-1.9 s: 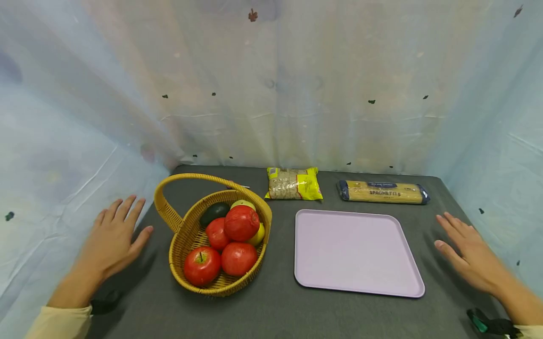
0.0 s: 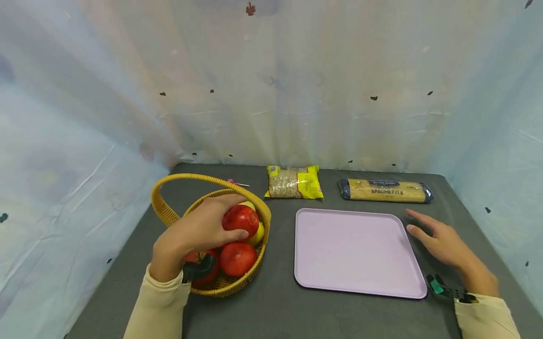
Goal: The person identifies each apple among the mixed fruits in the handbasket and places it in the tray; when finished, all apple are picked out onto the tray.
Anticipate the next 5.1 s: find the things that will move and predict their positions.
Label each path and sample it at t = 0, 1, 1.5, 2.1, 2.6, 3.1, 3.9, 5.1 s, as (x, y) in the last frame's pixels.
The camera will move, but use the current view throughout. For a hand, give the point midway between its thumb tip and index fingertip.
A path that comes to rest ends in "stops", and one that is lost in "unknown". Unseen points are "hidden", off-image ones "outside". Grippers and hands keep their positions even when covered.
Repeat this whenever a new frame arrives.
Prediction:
speckled red apple: (242, 222) (242, 220) (241, 219) (227, 226) (254, 243) (311, 233) (387, 230) (386, 229)
left hand: (244, 217) (247, 220) (245, 219) (232, 225) (254, 244) (314, 235) (392, 229) (387, 227)
right hand: (405, 220) (398, 229) stops

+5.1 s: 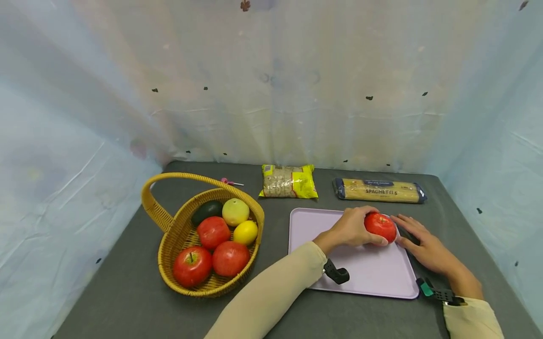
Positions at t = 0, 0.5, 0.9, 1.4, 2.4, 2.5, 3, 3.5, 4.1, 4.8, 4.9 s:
red apple with green stem: (193, 266) (193, 266) (193, 266) (193, 266) (193, 266) (193, 266) (195, 265) (186, 255) (216, 262) (301, 267) (308, 266)
left hand: (381, 227) (377, 233) (371, 253) (289, 271) (196, 266) (198, 266) (198, 268) (191, 258) (219, 261) (304, 264) (311, 262)

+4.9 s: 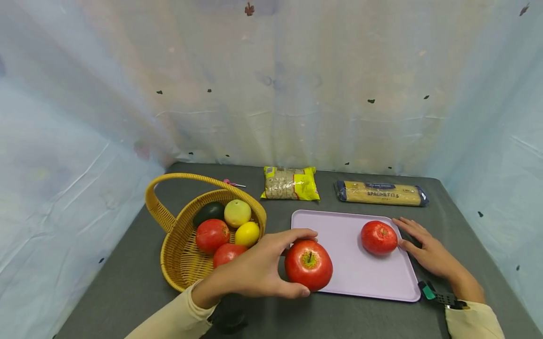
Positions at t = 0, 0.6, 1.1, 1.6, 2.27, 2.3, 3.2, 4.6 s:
red apple with green stem: (309, 266) (351, 260) (381, 263) (389, 273) stops
left hand: (312, 263) (355, 260) (385, 262) (392, 272) (389, 277) (389, 276) (369, 275) (221, 229)

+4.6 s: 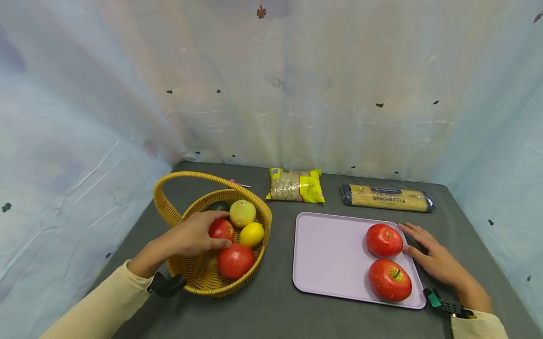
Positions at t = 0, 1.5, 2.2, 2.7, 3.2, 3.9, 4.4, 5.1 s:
speckled red apple: (219, 234) (208, 231) (219, 240) (268, 260) (340, 254) (358, 224) (364, 222) (359, 225)
left hand: (226, 228) (209, 230) (220, 237) (268, 260) (341, 256) (361, 225) stops

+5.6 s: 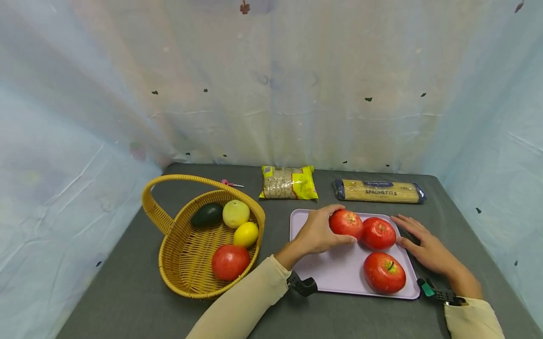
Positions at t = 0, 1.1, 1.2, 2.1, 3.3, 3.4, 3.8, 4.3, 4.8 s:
red apple with dark stem: (231, 263) (231, 263) (231, 263) (231, 263) (230, 261) (231, 261) (230, 261) (227, 256) (217, 245)
left hand: (348, 224) (343, 227) (344, 224) (301, 266) (228, 254) (229, 255) (230, 260) (227, 254) (216, 244)

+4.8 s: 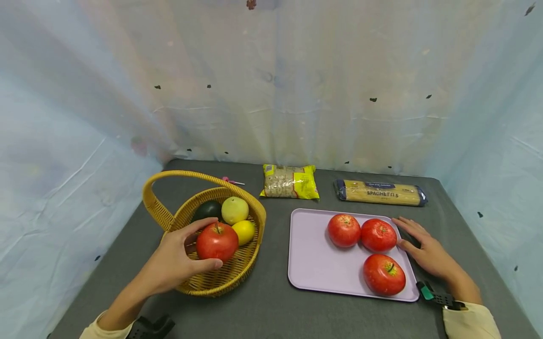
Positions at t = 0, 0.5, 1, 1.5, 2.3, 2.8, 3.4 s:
red apple with dark stem: (217, 243) (233, 252) (284, 268) (331, 270) (352, 266) (349, 268) (345, 265)
left hand: (216, 242) (230, 252) (283, 268) (331, 270) (354, 267) (351, 269) (346, 266)

